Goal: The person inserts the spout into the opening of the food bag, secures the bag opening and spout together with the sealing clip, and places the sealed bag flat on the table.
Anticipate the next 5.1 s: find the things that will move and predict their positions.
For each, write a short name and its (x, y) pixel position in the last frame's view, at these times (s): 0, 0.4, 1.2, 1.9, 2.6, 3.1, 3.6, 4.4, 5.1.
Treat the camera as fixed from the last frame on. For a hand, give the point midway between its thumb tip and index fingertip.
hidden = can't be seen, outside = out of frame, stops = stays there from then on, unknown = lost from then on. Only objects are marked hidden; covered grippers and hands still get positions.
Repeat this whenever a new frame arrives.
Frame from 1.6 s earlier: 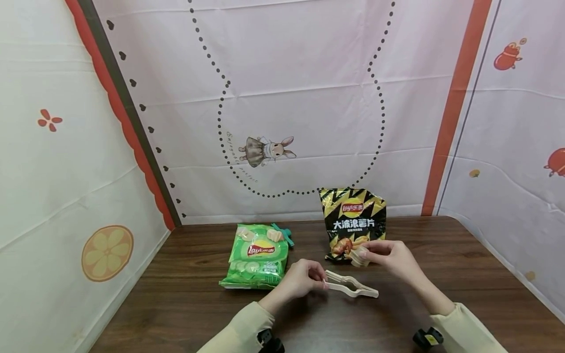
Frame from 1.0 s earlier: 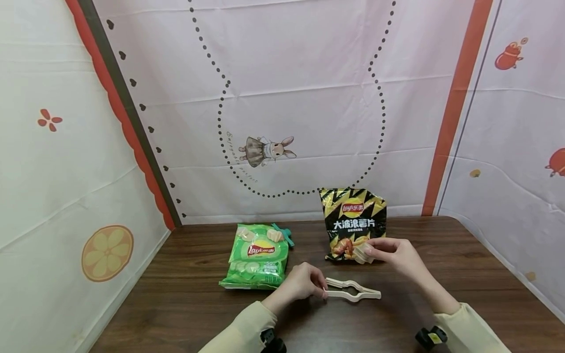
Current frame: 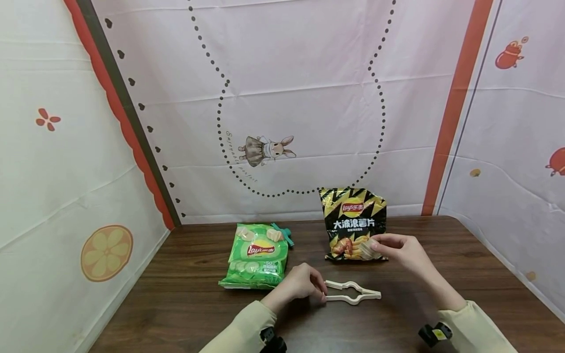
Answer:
beige capped spout: (369, 248) (373, 246) (381, 237) (384, 231) (386, 226) (392, 211) (390, 200) (382, 201) (379, 201)
left hand: (323, 298) (324, 287) (322, 219) (320, 195) (324, 201) (323, 205) stops
right hand: (370, 241) (374, 239) (385, 231) (390, 225) (391, 220) (397, 206) (394, 194) (382, 195) (378, 196)

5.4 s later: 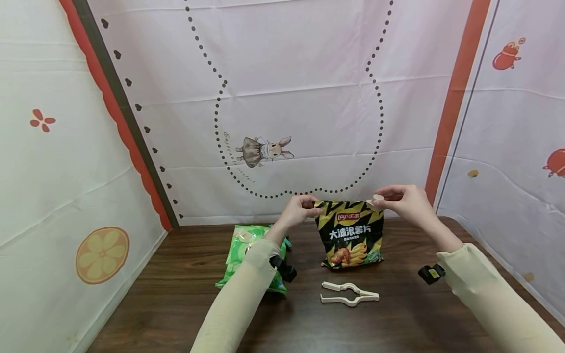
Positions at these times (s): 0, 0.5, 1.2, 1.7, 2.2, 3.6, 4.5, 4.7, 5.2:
beige capped spout: (374, 203) (373, 203) (373, 202) (372, 203) (370, 204) (364, 207) stops
left hand: (319, 208) (319, 209) (324, 203) (324, 204) (323, 204) (319, 203) (337, 203) (341, 201) (344, 203)

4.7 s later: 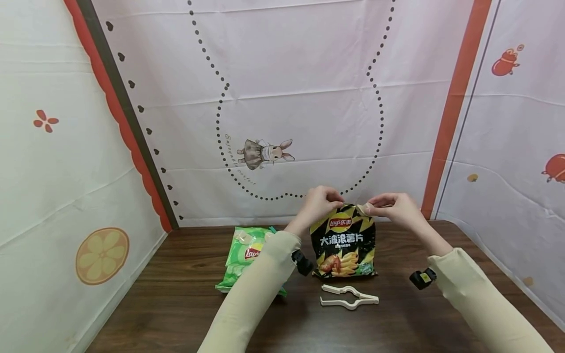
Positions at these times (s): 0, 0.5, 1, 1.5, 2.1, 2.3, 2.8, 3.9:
left hand: (341, 204) (344, 205) (349, 216) (350, 218) (345, 220) (345, 219) (344, 223) (343, 223)

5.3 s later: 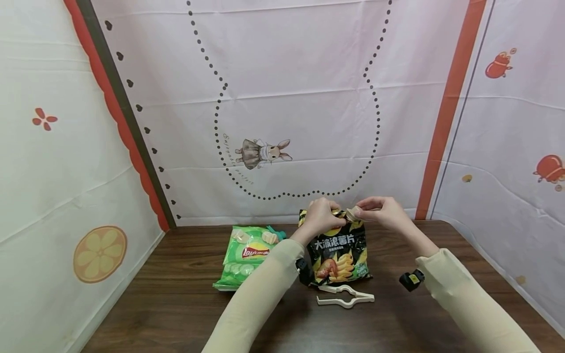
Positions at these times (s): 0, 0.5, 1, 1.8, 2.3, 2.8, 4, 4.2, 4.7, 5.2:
cream sealing clip: (346, 296) (346, 296) (346, 296) (346, 296) (346, 297) (349, 301) (359, 286) (364, 280) (373, 257) (385, 242)
right hand: (354, 209) (357, 206) (369, 232) (358, 294) (355, 302) (358, 308) (371, 292) (376, 284) (386, 264) (396, 252)

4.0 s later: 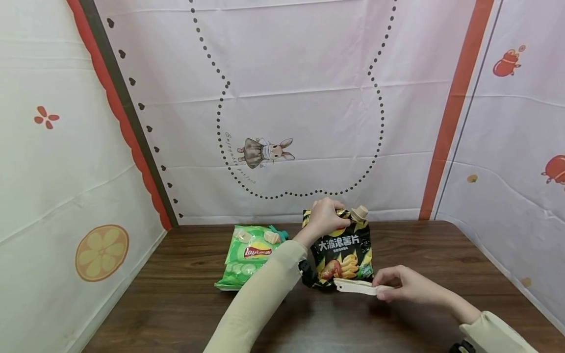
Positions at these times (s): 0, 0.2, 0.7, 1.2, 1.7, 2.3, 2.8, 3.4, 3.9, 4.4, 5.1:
cream sealing clip: (362, 287) (367, 282) (376, 258) (389, 243) (391, 233) (377, 225) (369, 220) (363, 216) (362, 218) (356, 215) (353, 212)
right hand: (375, 293) (379, 285) (389, 265) (400, 253) (401, 246) (389, 236) (378, 231) (371, 230) (372, 231) (366, 226) (360, 216)

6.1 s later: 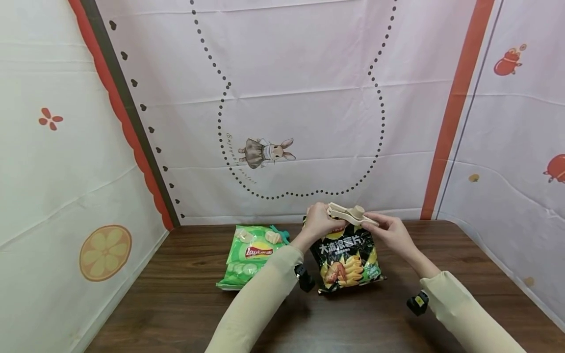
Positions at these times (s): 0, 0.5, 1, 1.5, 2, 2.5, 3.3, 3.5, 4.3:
left hand: (342, 221) (344, 221) (344, 221) (342, 223) (344, 225) (339, 213) stops

